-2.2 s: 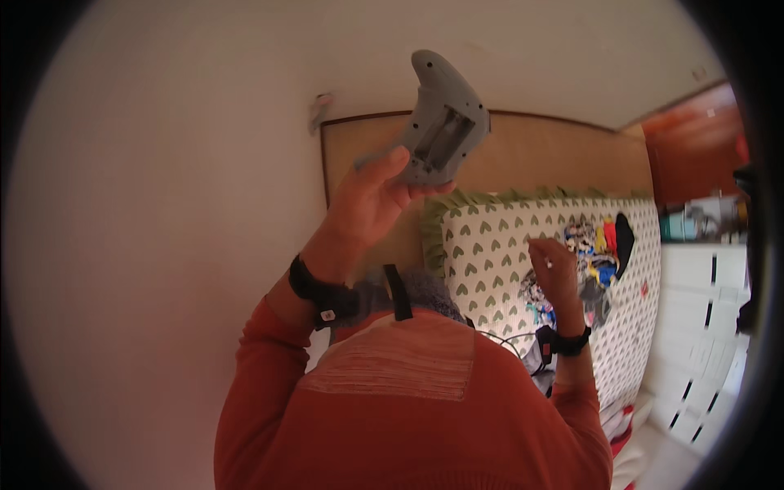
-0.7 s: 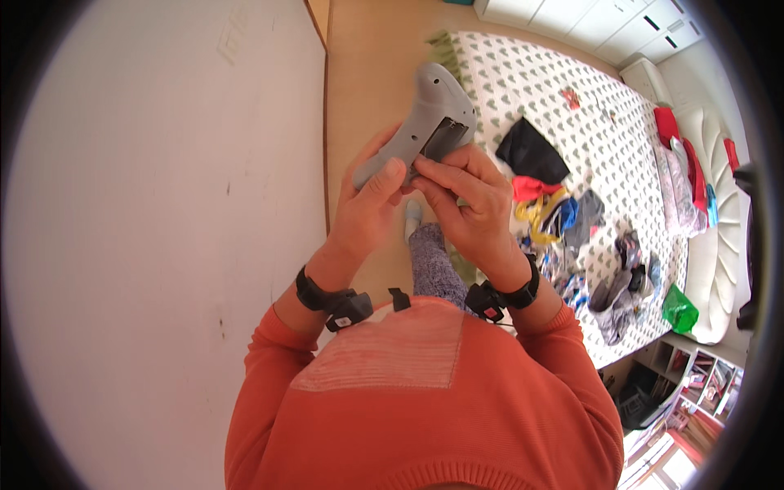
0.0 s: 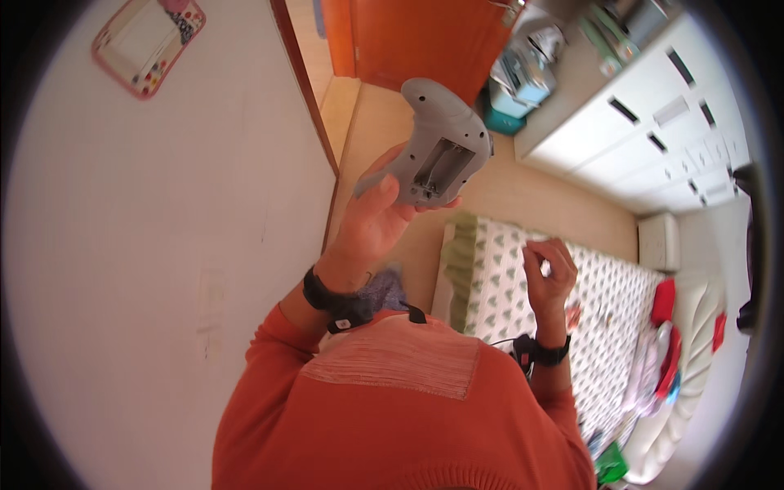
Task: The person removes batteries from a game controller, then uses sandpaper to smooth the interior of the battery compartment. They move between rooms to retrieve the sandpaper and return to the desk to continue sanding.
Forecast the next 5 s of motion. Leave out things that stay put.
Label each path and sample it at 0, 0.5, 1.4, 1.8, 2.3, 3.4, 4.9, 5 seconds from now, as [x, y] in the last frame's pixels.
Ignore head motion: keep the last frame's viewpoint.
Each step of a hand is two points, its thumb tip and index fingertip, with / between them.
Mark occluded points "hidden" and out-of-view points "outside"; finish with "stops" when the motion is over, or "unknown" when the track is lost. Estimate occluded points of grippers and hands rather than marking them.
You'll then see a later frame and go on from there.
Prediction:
gray game controller: [439, 153] outside outside outside outside outside outside outside
small white tissue wad: [545, 267] [510, 77] hidden hidden hidden hidden outside outside
left hand: [386, 166]/[434, 135] outside outside outside outside outside outside outside
right hand: [527, 250]/[531, 246] [493, 75]/[492, 72] outside outside outside outside outside outside

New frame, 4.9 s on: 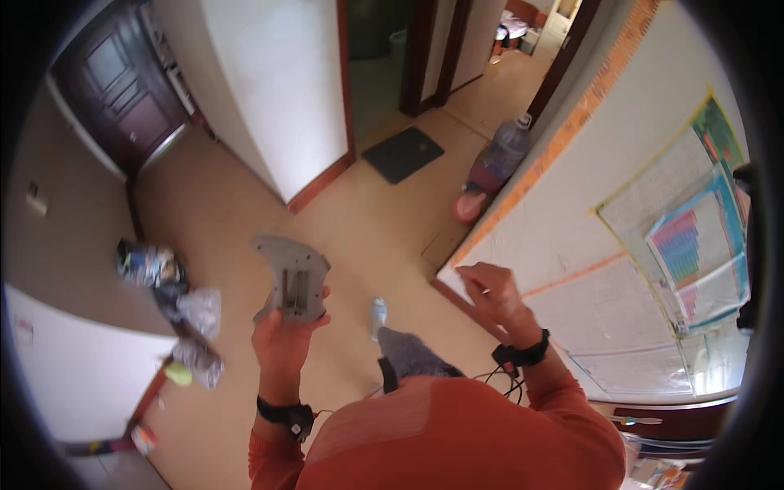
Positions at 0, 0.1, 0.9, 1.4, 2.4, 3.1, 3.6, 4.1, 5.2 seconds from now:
gray game controller: [294, 282] [293, 262] [377, 43] [455, 24] [511, 12] [520, 11] [531, 13] [542, 16] [583, 41]
small white tissue wad: [483, 292] [447, 269] [503, 90] [510, 54] hidden hidden hidden hidden hidden
left hand: [271, 319]/[294, 281] [268, 290]/[292, 254] [367, 40]/[379, 47] [447, 18]/[456, 27] [506, 9]/[511, 13] [517, 9]/[519, 13] [527, 10]/[531, 13] [540, 13]/[542, 16] [581, 38]/[583, 42]
right hand: [477, 285]/[473, 279] [454, 264]/[450, 258] [462, 66]/[461, 62] [504, 56]/[504, 54] [536, 34]/[535, 33] [543, 28]/[543, 28] [554, 32]/[554, 33] [563, 34]/[563, 34] [591, 48]/[592, 48]

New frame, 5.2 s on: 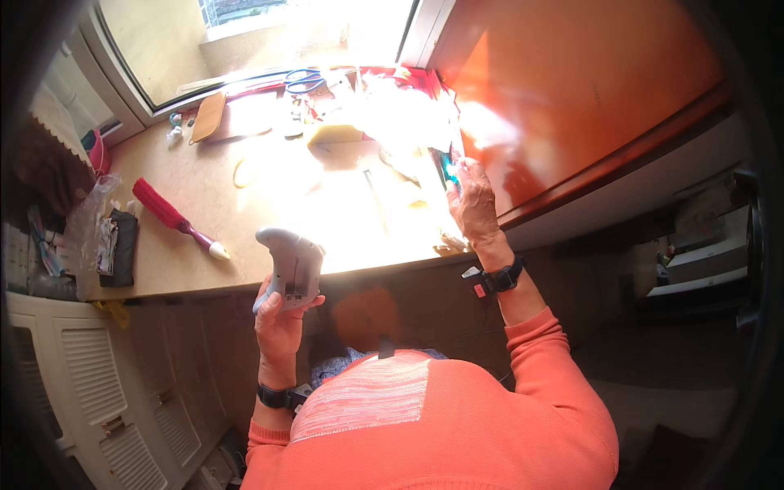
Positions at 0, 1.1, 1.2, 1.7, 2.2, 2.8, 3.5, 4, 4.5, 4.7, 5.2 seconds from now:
gray game controller: [294, 267] [290, 229] [289, 228] [288, 223] [268, 248] [311, 252] [299, 275] [290, 307] [287, 299] [285, 292] [280, 282]
reddish-brown sandpaper sheet: hidden [455, 103] [460, 90] [381, 202] [346, 274] [359, 288] [360, 265] [355, 289] [322, 300] [302, 302] [302, 309]
left hand: [273, 294]/[291, 261] [279, 249]/[284, 222] [279, 249]/[284, 222] [268, 239]/[288, 221] [243, 265]/[288, 234] [290, 257]/[325, 245] [278, 275]/[305, 272] [273, 299]/[303, 299] [268, 304]/[298, 284] [278, 305]/[295, 279] [284, 298]/[282, 271]
right hand: [453, 181]/[455, 169] [465, 116]/[470, 120] [472, 106]/[480, 109] [407, 212]/[413, 197] [360, 289]/[342, 281] [366, 286]/[353, 273] [370, 255]/[357, 246] [364, 282]/[350, 272] [324, 298]/[320, 286] [304, 300]/[310, 293] [309, 314]/[301, 301]

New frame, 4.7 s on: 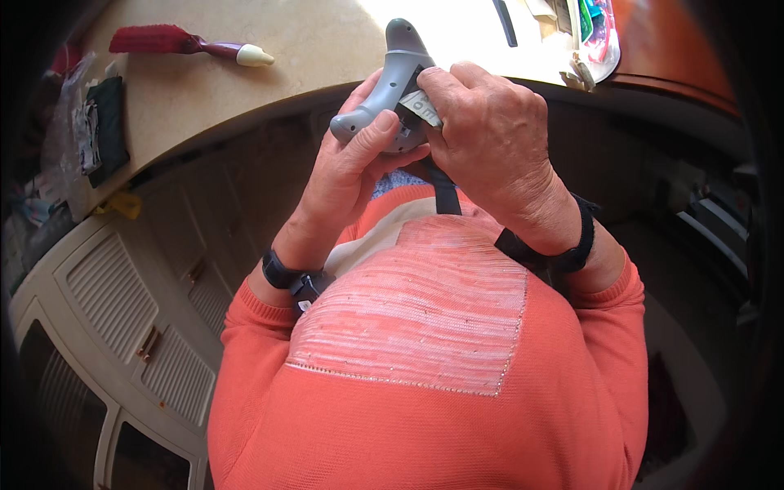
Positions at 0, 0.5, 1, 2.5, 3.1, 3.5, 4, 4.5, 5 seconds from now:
gray game controller: [397, 92] [375, 79] [370, 15] [335, 2] [335, 2] [335, 2] [335, 2] [335, 2] [342, 15]
reddish-brown sandpaper sheet: [424, 109] [412, 121] [463, 73] [448, 119] [447, 120] [450, 125] [462, 124] [447, 84] [406, 17]
left hand: [390, 111]/[395, 76] [385, 103]/[364, 69] [365, 15]/[352, 11] [435, 90]/[431, 51] [433, 95]/[436, 70] [443, 96]/[443, 83] [439, 92]/[440, 81] [382, 41]/[383, 37] [321, 11]/[279, 12]
right hand: [426, 106]/[440, 95] [427, 129]/[410, 109] [478, 63]/[483, 53] [470, 87]/[450, 53] [469, 91]/[457, 67] [457, 98]/[451, 72] [462, 98]/[453, 80] [441, 54]/[434, 41] outside

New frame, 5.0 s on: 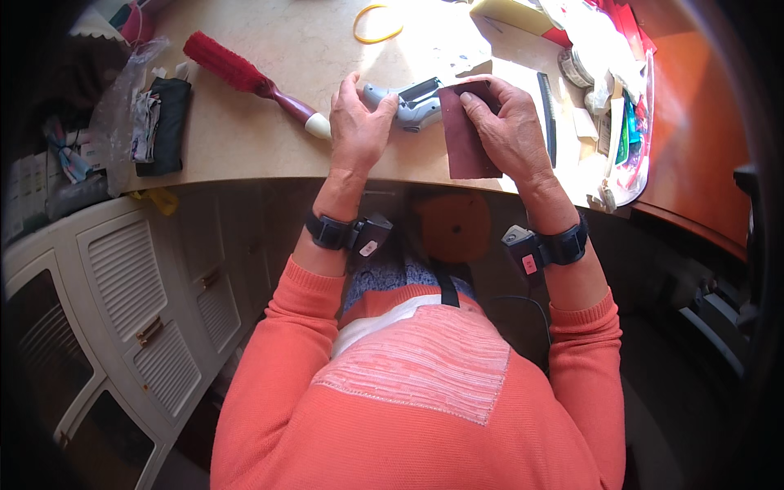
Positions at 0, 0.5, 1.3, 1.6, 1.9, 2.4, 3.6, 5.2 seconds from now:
gray game controller: [410, 102] [446, 111] [457, 107] [459, 103] [453, 102] [460, 104] [456, 96] [454, 97]
reddish-brown sandpaper sheet: [467, 132] [480, 132] [486, 147] [479, 107] [463, 111] [488, 138] [460, 115] [491, 105]
left hand: [392, 94]/[354, 78] [437, 108]/[426, 104] [448, 114]/[430, 103] [447, 110]/[430, 100] [445, 109]/[428, 99] [447, 111]/[432, 101] [442, 105]/[426, 97] [442, 102]/[427, 100]
right hand: [467, 95]/[460, 89] [478, 103]/[476, 96] [467, 117]/[464, 131] [482, 107]/[476, 100] [472, 116]/[463, 107] [471, 119]/[462, 117] [463, 116]/[455, 103] [481, 106]/[470, 99]

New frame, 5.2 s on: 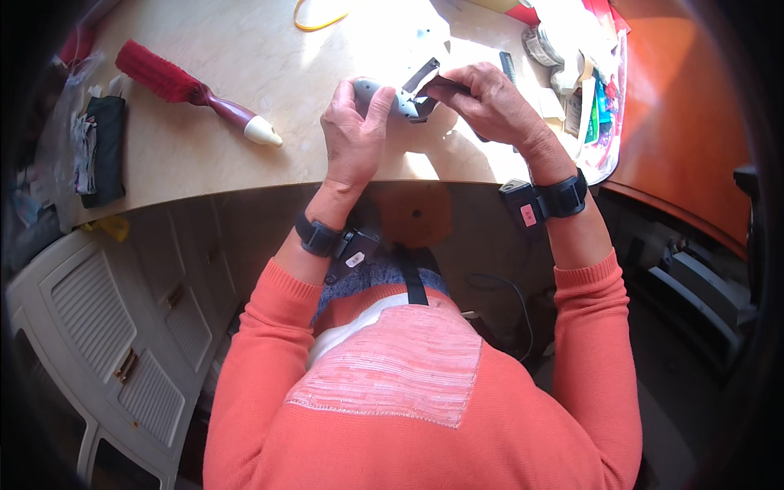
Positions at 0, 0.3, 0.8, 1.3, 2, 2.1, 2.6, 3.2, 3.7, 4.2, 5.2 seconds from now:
reddish-brown sandpaper sheet: [452, 89] [443, 81] [455, 106] [449, 75] [441, 77] [428, 93] [439, 80] [446, 86] [429, 110] [440, 103] [423, 99]
right hand: [440, 91]/[427, 85] [439, 84]/[435, 82] [442, 89]/[442, 102] [437, 83]/[442, 91] [433, 91]/[436, 98] [426, 90]/[432, 104] [426, 94]/[434, 97] [436, 93]/[431, 83] [446, 109]/[423, 99] [449, 100]/[420, 90] [430, 104]/[431, 105]

